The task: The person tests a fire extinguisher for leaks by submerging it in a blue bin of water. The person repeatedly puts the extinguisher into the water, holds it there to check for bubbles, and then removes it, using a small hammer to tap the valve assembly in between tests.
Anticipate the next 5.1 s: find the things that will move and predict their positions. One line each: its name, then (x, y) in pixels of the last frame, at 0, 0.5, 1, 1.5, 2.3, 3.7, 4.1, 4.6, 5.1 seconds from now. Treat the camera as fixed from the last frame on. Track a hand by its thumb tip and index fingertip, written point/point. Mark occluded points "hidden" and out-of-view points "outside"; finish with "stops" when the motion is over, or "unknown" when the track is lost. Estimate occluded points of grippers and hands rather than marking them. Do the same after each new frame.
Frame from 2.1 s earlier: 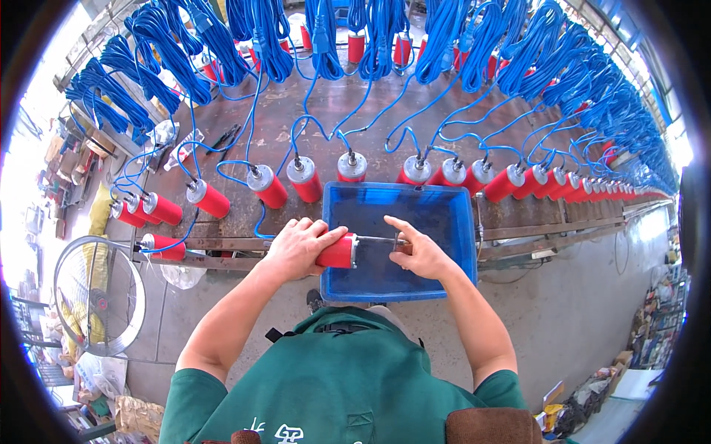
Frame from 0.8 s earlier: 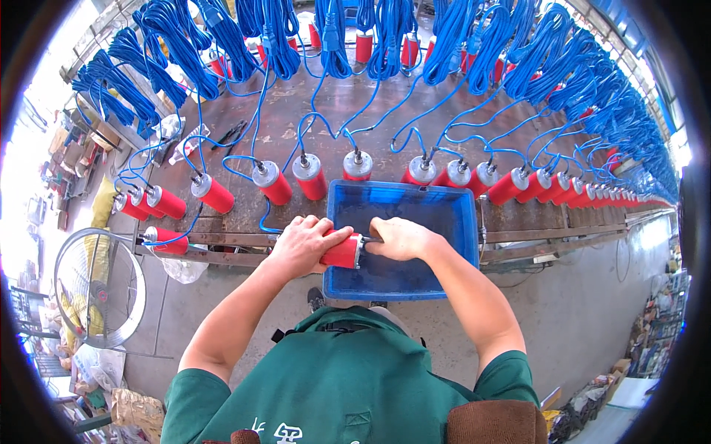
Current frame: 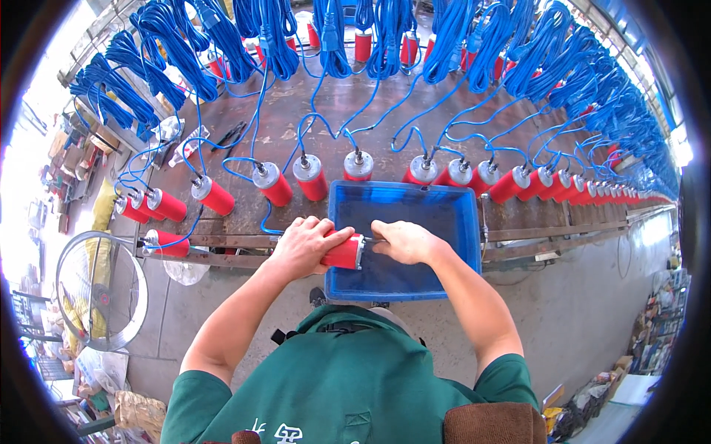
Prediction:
red cylinder with blue cable: (331, 250) (338, 247) (324, 247) (243, 217) (247, 193) (238, 193) stops
red cylinder with blue cable: (272, 184) (272, 184) (272, 184) (272, 184) (272, 184) (277, 185) (289, 211) (313, 244) (317, 247)
metal T-handle valve tool: (377, 240) (376, 251) (367, 252) (407, 257) (397, 277) (416, 289) (407, 285) (401, 272) (383, 258)
left hand: (325, 267)/(350, 228) (327, 266)/(357, 230) (299, 239)/(307, 238) (251, 215)/(225, 201) (257, 191)/(233, 175) (294, 185)/(263, 167) (296, 218)/(275, 188) (285, 228)/(289, 228) (284, 231)/(302, 233)
right hand: (378, 249)/(381, 239) (354, 256)/(360, 240) (342, 261)/(352, 235) (388, 260)/(395, 244) (378, 276)/(385, 266) (416, 298)/(416, 289) (403, 301)/(407, 283) (408, 280)/(411, 273) (394, 265)/(389, 256)

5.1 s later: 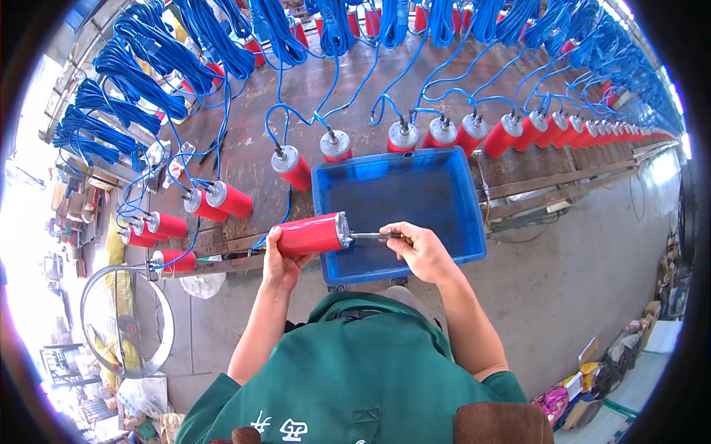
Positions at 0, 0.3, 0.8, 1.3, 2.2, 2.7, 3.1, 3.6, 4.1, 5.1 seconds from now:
right hand: (389, 240)/(383, 231) (389, 247)/(380, 238) (396, 233)/(394, 237) (396, 226)/(398, 252) (395, 230)/(398, 247) (385, 252)/(383, 231) (385, 245)/(386, 226) (387, 240)/(389, 233) (386, 251)/(385, 227) (385, 221)/(386, 225)

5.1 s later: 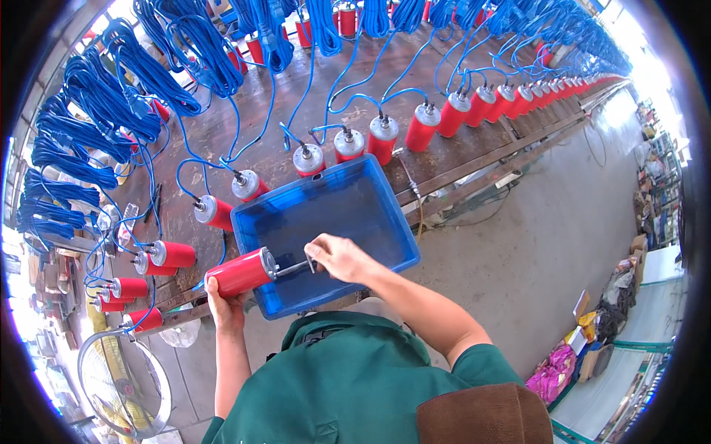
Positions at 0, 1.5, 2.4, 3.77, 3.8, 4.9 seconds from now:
red cylinder with blue cable: (241, 273) (243, 271) (242, 271) (315, 238) (313, 239) (316, 246)
metal T-handle valve tool: (298, 266) (299, 262) (299, 262) (363, 228) (362, 229) (368, 241)
metal air nozzle with hose: (410, 179) (367, 271) (349, 280) (439, 193) (434, 189) (409, 173)
left hand: (208, 277)/(222, 266) (214, 273)/(229, 265) (214, 271)/(231, 264) (296, 238)/(296, 239) (295, 242)/(295, 242) (326, 274)/(311, 257)
right hand: (308, 249)/(314, 251) (351, 234)/(348, 238) (331, 242)/(326, 248) (447, 211)/(445, 198) (444, 206)/(441, 192) (436, 205)/(437, 224)

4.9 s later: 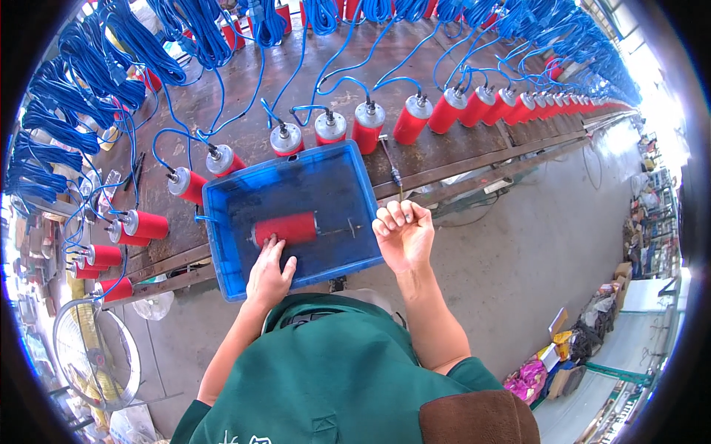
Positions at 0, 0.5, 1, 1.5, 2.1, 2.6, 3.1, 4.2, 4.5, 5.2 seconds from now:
red cylinder with blue cable: (286, 230) (287, 229) (287, 231) (286, 232) (285, 235) (285, 235) (285, 235) (291, 235) (284, 235) (228, 246)
metal T-handle valve tool: (339, 231) (341, 231) (341, 233) (340, 232) (339, 234) (339, 234) (339, 234) (336, 237) (336, 238) (293, 250)
left hand: (293, 260)/(281, 240) (296, 258)/(284, 240) (299, 258)/(287, 241) (299, 258)/(287, 241) (210, 238)/(222, 252) (206, 240)/(223, 257) (202, 238)/(193, 243) (290, 252)/(299, 213) (282, 252)/(298, 209) (232, 265)/(252, 219)
right hand: (414, 202)/(412, 221) (415, 201)/(400, 207) (376, 216)/(380, 211) (374, 216)/(378, 211) (373, 216)/(377, 212) (373, 217)/(377, 212) (372, 216)/(376, 212) (446, 247)/(439, 244) (434, 246)/(428, 242) (307, 262)/(313, 245)

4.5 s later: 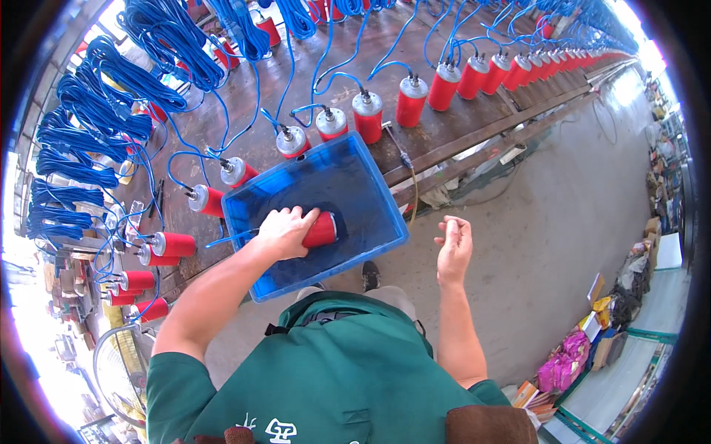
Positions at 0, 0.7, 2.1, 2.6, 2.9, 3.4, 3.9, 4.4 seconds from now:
red cylinder with blue cable: (304, 232) (250, 248) (231, 255) (234, 256) stops
metal T-handle valve tool: (354, 228) (314, 245) (294, 239) (287, 242) (290, 245) (289, 248) (287, 251) (288, 222)
left hand: (306, 250)/(316, 207) (258, 267)/(271, 221) (253, 273)/(247, 227) (252, 274)/(247, 228) (253, 275)/(248, 230) stops
right hand: (453, 222)/(446, 219) (330, 255)/(334, 238) (309, 240)/(324, 232) (300, 242)/(294, 230) (305, 247)/(307, 236) (294, 252)/(299, 242) (291, 258)/(302, 251) (290, 233)/(295, 220)

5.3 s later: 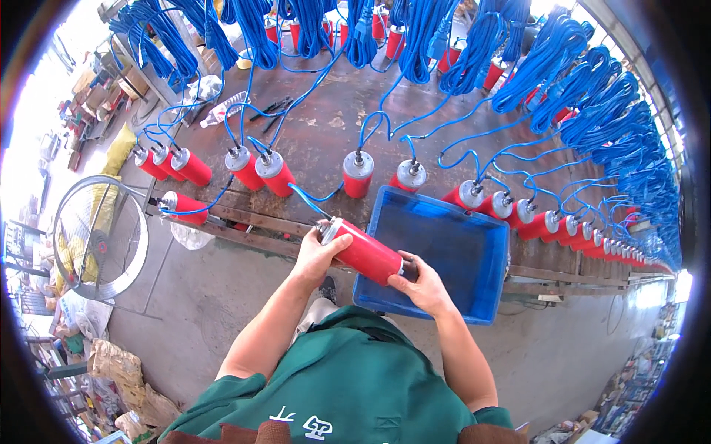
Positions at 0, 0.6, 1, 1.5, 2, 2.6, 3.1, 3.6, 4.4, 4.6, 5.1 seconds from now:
red cylinder with blue cable: (363, 252) (314, 183) stops
red cylinder with blue cable: (358, 174) (358, 174) (358, 174) (358, 174) (359, 172) (349, 213) (353, 252) stops
metal T-handle valve tool: (410, 270) (474, 295) (466, 296) (462, 296) (460, 300) (419, 297) (412, 291) (419, 265) stops
left hand: (349, 234)/(340, 223) (329, 178)/(300, 157) (331, 181)/(304, 159) (323, 188)/(301, 164) (375, 178)/(349, 149) (340, 207)/(319, 181) (329, 226)/(334, 230) (328, 223)/(335, 225) stops
right hand: (390, 278)/(398, 254) (465, 287)/(459, 282) (456, 288)/(450, 283) (452, 296)/(450, 299) (455, 305)/(452, 301) (430, 302)/(423, 295) (425, 300)/(418, 291) (429, 278)/(426, 265) (440, 267)/(431, 267) (439, 262)/(428, 283) (442, 262)/(435, 291)

